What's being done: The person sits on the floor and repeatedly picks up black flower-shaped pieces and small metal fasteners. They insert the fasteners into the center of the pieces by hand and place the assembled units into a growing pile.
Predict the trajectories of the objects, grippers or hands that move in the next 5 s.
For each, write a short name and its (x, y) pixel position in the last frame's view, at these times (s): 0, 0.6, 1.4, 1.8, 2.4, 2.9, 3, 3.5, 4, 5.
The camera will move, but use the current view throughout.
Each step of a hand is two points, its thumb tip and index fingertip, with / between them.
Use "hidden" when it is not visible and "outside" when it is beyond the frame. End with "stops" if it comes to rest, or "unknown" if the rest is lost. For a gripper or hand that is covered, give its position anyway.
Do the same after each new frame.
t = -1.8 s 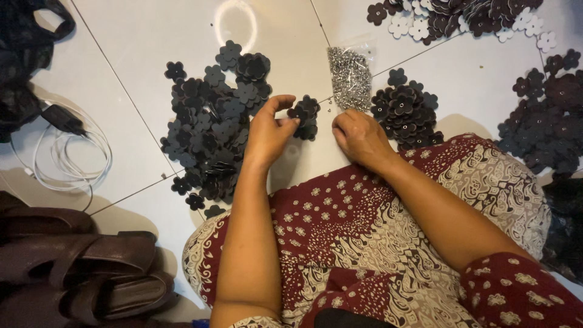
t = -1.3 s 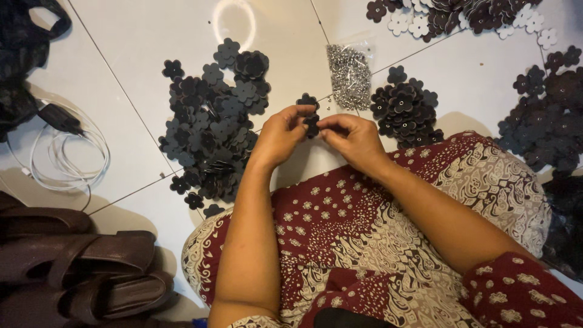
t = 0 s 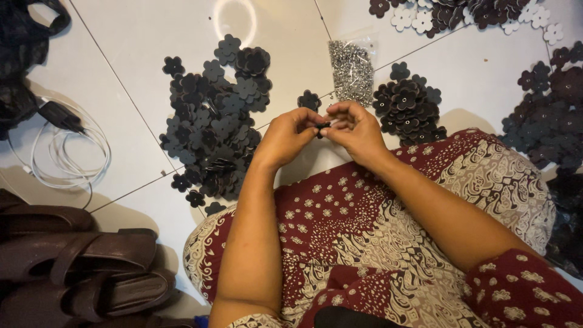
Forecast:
black flower piece: (322, 128) (320, 127) (343, 117) hidden hidden hidden hidden hidden hidden hidden
black flower piece: hidden hidden hidden (300, 119) (298, 118) (305, 113) (307, 115) (316, 121) (320, 123) (325, 129)
left hand: (316, 132)/(321, 122) (316, 131)/(317, 114) (316, 124)/(314, 110) (306, 131)/(294, 106) (309, 125)/(293, 123) (309, 113)/(305, 110) (308, 113)/(307, 108) (311, 122)/(312, 115) (316, 123)/(318, 115) (320, 133)/(318, 110)
right hand: (325, 132)/(330, 117) (325, 135)/(322, 115) (351, 125)/(346, 96) (372, 99)/(371, 85) (335, 122)/(338, 118) (329, 127)/(321, 126) (330, 126)/(322, 126) (329, 124)/(327, 119) (326, 128)/(326, 123) (325, 137)/(324, 118)

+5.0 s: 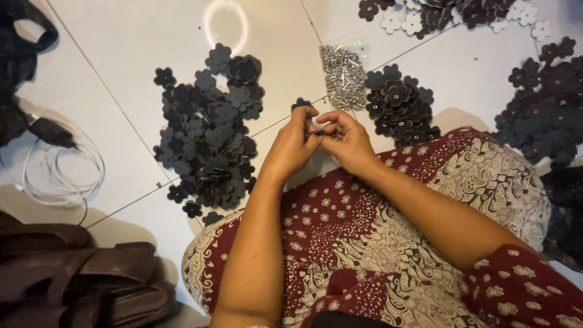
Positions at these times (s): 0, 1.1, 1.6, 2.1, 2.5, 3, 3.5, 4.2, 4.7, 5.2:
black flower piece: (320, 132) (397, 87) hidden hidden hidden hidden hidden hidden hidden hidden
pile of brown and white flower pieces: (452, 14) (452, 14) (452, 14) (452, 14) (452, 14) (452, 14) (452, 14) (452, 14) (452, 14) outside
left hand: (316, 137)/(312, 113) (314, 120)/(310, 111) (303, 141)/(308, 120) (300, 137)/(294, 115) (296, 131)/(293, 110) (296, 126)/(293, 110) (298, 127)/(292, 113) (292, 127)/(283, 111) (284, 128)/(269, 107) (288, 131)/(274, 112)
right hand: (320, 140)/(319, 121) (390, 86)/(390, 71) outside (428, 326)/(384, 325) (338, 148)/(335, 142) (325, 114)/(316, 98) (315, 132)/(309, 122) (353, 127)/(368, 106) (400, 100)/(427, 83) (348, 43)/(341, 16)

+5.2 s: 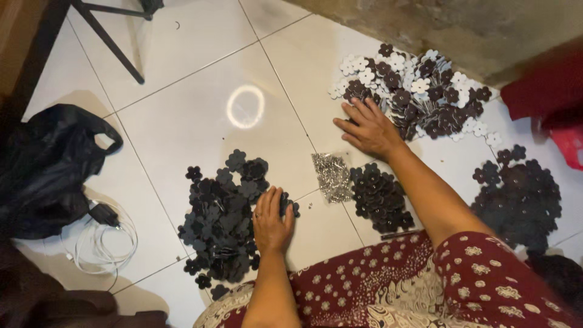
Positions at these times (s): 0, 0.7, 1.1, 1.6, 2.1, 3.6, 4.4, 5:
black flower piece: hidden hidden hidden hidden hidden (282, 188) (286, 190) (310, 196)
left hand: (290, 205)/(279, 189) (290, 211)/(279, 192) (288, 212)/(277, 194) (298, 211)/(278, 189) (294, 208)/(279, 188) (284, 194)/(270, 177) (286, 197)/(280, 191) (307, 199)/(305, 189)
right hand: (341, 136)/(334, 118) (345, 103)/(344, 84) (387, 125)/(373, 109) (342, 180)/(336, 172) (322, 217)/(321, 212) (316, 211)/(312, 204) (316, 205)/(315, 202) (336, 193)/(332, 188)

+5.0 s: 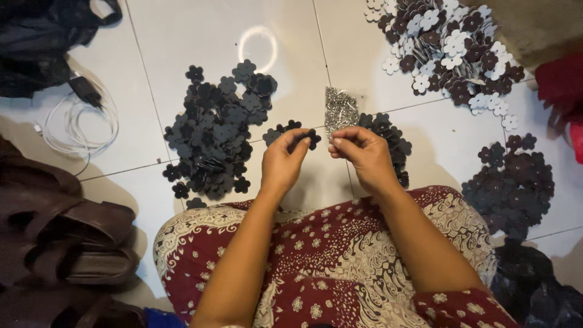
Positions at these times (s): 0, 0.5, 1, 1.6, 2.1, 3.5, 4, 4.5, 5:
black flower piece: (311, 138) (310, 141) (310, 136) (316, 140) (318, 144) (364, 126) hidden hidden hidden
left hand: (306, 140)/(307, 132) (303, 142)/(304, 128) (303, 138)/(304, 127) (309, 142)/(313, 131) (311, 145)/(317, 135) (285, 141)/(283, 123) (280, 152)/(267, 130) (279, 149)/(269, 134) (273, 143)/(277, 131)
right hand: (338, 141)/(335, 136) (326, 155)/(323, 147) (326, 145)/(324, 140) (320, 147)/(320, 143) (321, 145)/(327, 135) (369, 138)/(369, 117) (336, 144)/(337, 139) (315, 149)/(318, 146) (313, 153)/(308, 151)

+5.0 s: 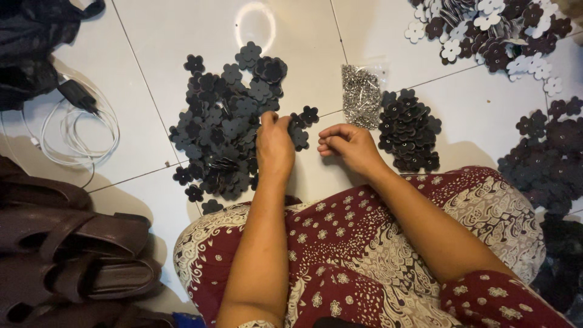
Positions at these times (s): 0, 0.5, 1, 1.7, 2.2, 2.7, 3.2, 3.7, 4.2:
black flower piece: (283, 123) (297, 126) (320, 128) (322, 127) (324, 125) (325, 127) (326, 129) (327, 136) (331, 136)
left hand: (285, 131)/(288, 118) (301, 123)/(298, 118) (314, 126)/(319, 124) (316, 126)/(321, 124) (318, 125)/(323, 122) (320, 127)/(323, 123) (318, 128)/(318, 123) (322, 141)/(321, 133) (319, 136)/(320, 128)
right hand: (328, 138)/(323, 136) (328, 136)/(327, 132) (329, 132)/(327, 128) (330, 132)/(327, 129) (331, 131)/(328, 129) (331, 132)/(330, 127) (336, 127)/(333, 118) (330, 140)/(330, 121) (340, 138)/(338, 115)

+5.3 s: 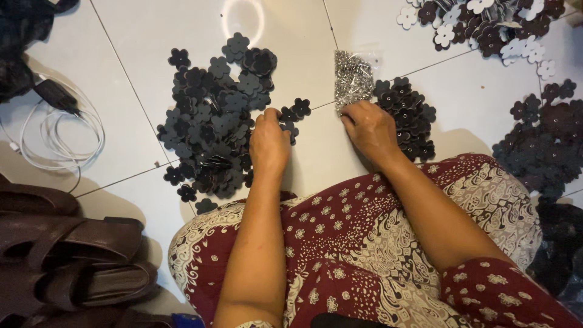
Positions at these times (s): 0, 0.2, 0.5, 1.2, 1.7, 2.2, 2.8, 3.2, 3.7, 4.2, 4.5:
black flower piece: (289, 131) (289, 131) (289, 131) (299, 117) (309, 118) (315, 116) (319, 118) (322, 122) (318, 121) (313, 126) (315, 126)
left hand: (287, 133)/(276, 114) (293, 135)/(276, 116) (291, 140)/(276, 116) (300, 122)/(294, 114) (304, 118)/(305, 112) (309, 120)/(305, 102) (313, 120)/(313, 103) (315, 124)/(319, 105) (313, 123)/(313, 104) (310, 130)/(311, 108) (314, 130)/(317, 110)
right hand: (343, 118)/(344, 113) (338, 118)/(335, 107) (349, 114)/(349, 110) (338, 116)/(341, 111) (330, 121)/(327, 115) (330, 120)/(327, 114) (326, 124)/(324, 118) (327, 124)/(331, 115) (331, 121)/(329, 112) (319, 134)/(321, 119) (320, 133)/(322, 119)

